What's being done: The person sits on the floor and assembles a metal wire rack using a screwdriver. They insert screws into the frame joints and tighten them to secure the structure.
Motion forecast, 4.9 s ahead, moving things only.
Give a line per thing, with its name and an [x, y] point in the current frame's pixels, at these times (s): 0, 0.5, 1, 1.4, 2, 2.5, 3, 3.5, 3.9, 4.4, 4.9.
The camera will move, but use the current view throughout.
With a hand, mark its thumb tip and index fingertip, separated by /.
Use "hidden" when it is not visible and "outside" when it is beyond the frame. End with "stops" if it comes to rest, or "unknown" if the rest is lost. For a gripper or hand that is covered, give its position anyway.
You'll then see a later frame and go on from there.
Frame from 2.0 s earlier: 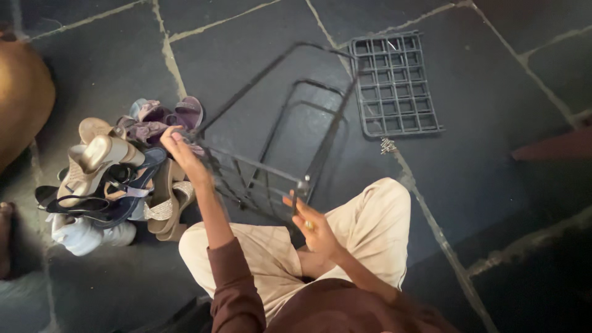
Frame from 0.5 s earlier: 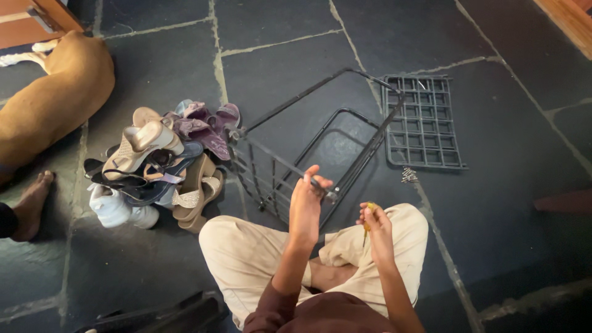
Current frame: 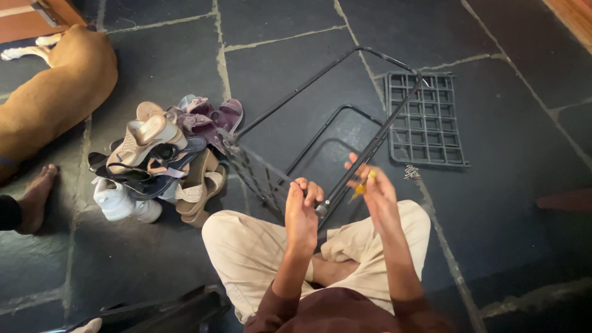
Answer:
yellow-handled screwdriver: [362, 186] [365, 170] [376, 163] [387, 196] [363, 192] [360, 190] [351, 185] [358, 175] [362, 175] [357, 177] [351, 176]
left hand: [293, 183]/[306, 188] [311, 187]/[320, 187] [327, 198]/[345, 183] [327, 196]/[344, 183] [328, 199]/[345, 190] [327, 201]/[347, 200] [328, 198]/[346, 185] [304, 201]/[313, 187] [331, 216]/[327, 212] stops
right hand: [370, 178]/[361, 176] [368, 164]/[360, 161] [372, 166]/[367, 161] [400, 194]/[409, 178] [374, 189]/[374, 170] [364, 191]/[369, 171] [352, 182]/[356, 163] [361, 169]/[366, 153] [366, 166]/[371, 151] [361, 171]/[374, 147] [365, 167]/[361, 150]

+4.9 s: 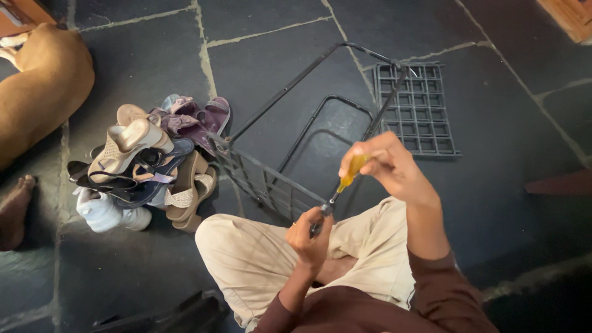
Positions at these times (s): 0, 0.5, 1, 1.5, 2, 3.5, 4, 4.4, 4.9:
right hand: [363, 166]/[359, 149] [357, 170]/[359, 157] [346, 174]/[363, 150] [361, 172]/[365, 160] [365, 166]/[354, 168] [361, 164]/[364, 139] [361, 166]/[363, 143] [367, 165]/[365, 146] [361, 164]/[367, 149]

